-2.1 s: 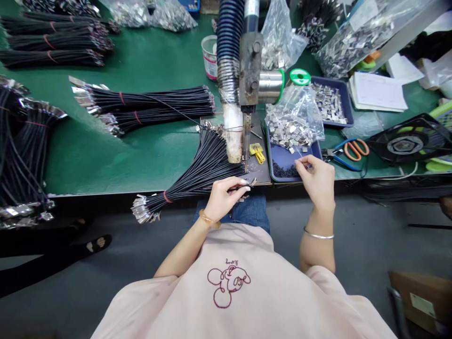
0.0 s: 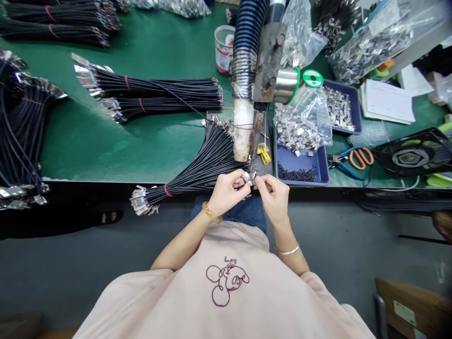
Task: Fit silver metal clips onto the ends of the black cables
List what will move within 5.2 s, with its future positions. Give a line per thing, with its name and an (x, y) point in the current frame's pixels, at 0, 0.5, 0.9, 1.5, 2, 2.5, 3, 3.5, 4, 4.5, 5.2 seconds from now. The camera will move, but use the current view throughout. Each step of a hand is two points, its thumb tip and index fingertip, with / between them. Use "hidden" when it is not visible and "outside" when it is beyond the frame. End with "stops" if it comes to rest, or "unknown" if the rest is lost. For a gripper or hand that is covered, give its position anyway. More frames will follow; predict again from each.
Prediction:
black cable: (238, 185) (237, 184) (235, 184) (236, 179) (236, 177) (237, 179) (240, 193) hidden hidden hidden hidden
black cable: hidden hidden hidden hidden hidden hidden hidden (238, 174) (235, 183) (236, 184) (236, 188)
thin solder wire: hidden hidden hidden hidden hidden hidden (298, 168) (293, 144) (295, 153) hidden hidden
left hand: (249, 185)/(247, 186) (252, 185)/(250, 189) (249, 184)/(251, 184) (249, 177)/(248, 182) (247, 173)/(246, 178) (248, 176)/(246, 182) (253, 193)/(255, 194) (247, 181)/(247, 186) (248, 186)/(247, 185) (251, 184)/(247, 192) (251, 187)/(252, 189)
right hand: (256, 178)/(255, 189) (259, 176)/(258, 175) (258, 180)/(253, 181) (257, 180)/(258, 184) (255, 177)/(256, 180) (256, 181)/(256, 185) (308, 181)/(310, 180) (296, 154)/(296, 157) (293, 165)/(298, 170) (254, 183)/(252, 184) (256, 181)/(256, 187)

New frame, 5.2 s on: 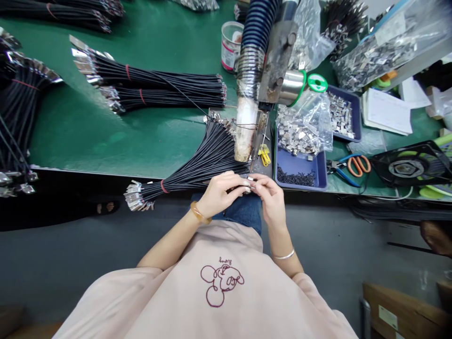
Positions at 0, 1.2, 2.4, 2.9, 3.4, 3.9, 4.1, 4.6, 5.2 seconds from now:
black cable: (234, 188) (235, 177) stops
left hand: (249, 188)/(250, 190) (248, 176)/(247, 180) (246, 179)/(246, 183) (246, 175)/(248, 177) (246, 179)/(250, 180) (246, 177)/(249, 178) (246, 180)/(248, 182) (248, 181)/(248, 179) (247, 176)/(247, 175)

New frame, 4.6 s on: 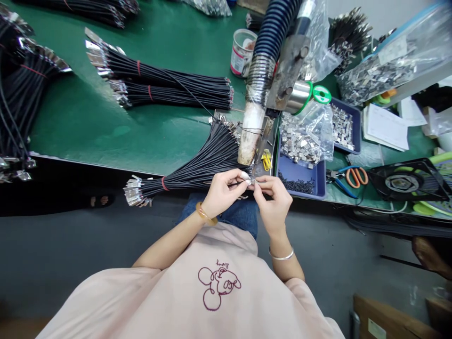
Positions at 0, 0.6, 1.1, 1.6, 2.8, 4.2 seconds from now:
left hand: (250, 184)/(249, 182) (249, 179)/(249, 178) (251, 184)/(251, 183) (251, 191)/(247, 195) (249, 192)/(245, 193) (250, 191)/(248, 190)
right hand: (256, 185)/(256, 188) (256, 181)/(253, 186) (258, 187)/(256, 191) (259, 186)/(259, 188) (261, 189)/(260, 193) (295, 175)/(296, 178)

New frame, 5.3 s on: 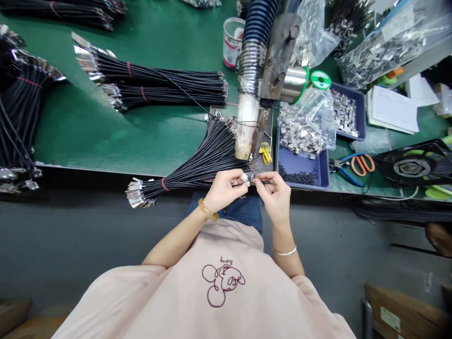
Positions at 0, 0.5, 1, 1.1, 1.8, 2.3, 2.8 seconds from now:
thin solder wire: hidden hidden (273, 156) hidden hidden hidden (315, 151)
left hand: (248, 186)/(244, 188) (247, 187)/(245, 193) (249, 180)/(248, 183) (249, 180)/(247, 182) (249, 173)/(247, 177) (249, 180)/(247, 183) (241, 175)/(244, 176)
right hand: (257, 181)/(257, 180) (260, 178)/(257, 174) (280, 182)/(282, 174) (265, 182)/(263, 181) (255, 175)/(256, 178) (259, 180)/(260, 184) (316, 162)/(318, 165)

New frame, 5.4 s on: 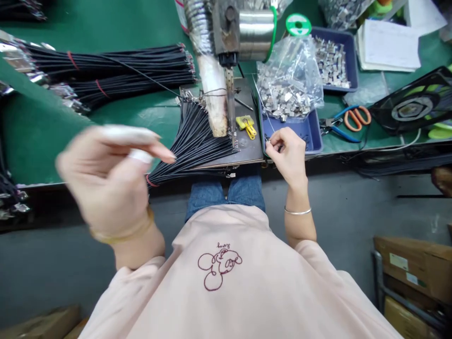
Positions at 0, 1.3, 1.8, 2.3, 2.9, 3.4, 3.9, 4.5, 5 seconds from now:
black cable: hidden (222, 166) (224, 166) (220, 164) (224, 164) (220, 159) (225, 161) (220, 161) (220, 156)
thin solder wire: (265, 115) hidden hidden (243, 130) (245, 134) (246, 135) (246, 143) (245, 141) (246, 134)
left hand: (148, 137)/(146, 131) (236, 161)/(238, 164) (237, 161)/(237, 163) (235, 160)/(239, 163) (237, 166)/(237, 169) (234, 153)/(236, 156) (238, 163)/(238, 163) (236, 158)/(236, 162) (232, 152)/(235, 157)
right hand: (271, 144)/(273, 149) (244, 158)/(242, 159) (243, 159)/(243, 160) (253, 157)/(248, 155) (247, 160)/(247, 160) (248, 159)/(247, 159) (242, 168)/(240, 166) (245, 164)/(241, 163) (242, 159)/(240, 161)

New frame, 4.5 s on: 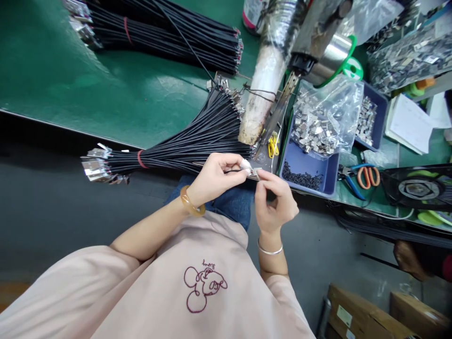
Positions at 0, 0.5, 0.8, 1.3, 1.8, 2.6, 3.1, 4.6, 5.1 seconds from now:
left hand: (252, 173)/(251, 177) (251, 165)/(250, 171) (251, 162)/(250, 169) (251, 163)/(253, 168) (253, 163)/(250, 171) (251, 165)/(249, 173) (249, 165)/(247, 176) (250, 168)/(252, 166) (249, 165)/(250, 161)
right hand: (259, 184)/(259, 182) (258, 176)/(256, 178) (258, 173)/(257, 175) (257, 174)/(257, 177) (256, 174)/(255, 176) (256, 175)/(255, 178) (258, 171)/(257, 173) stops

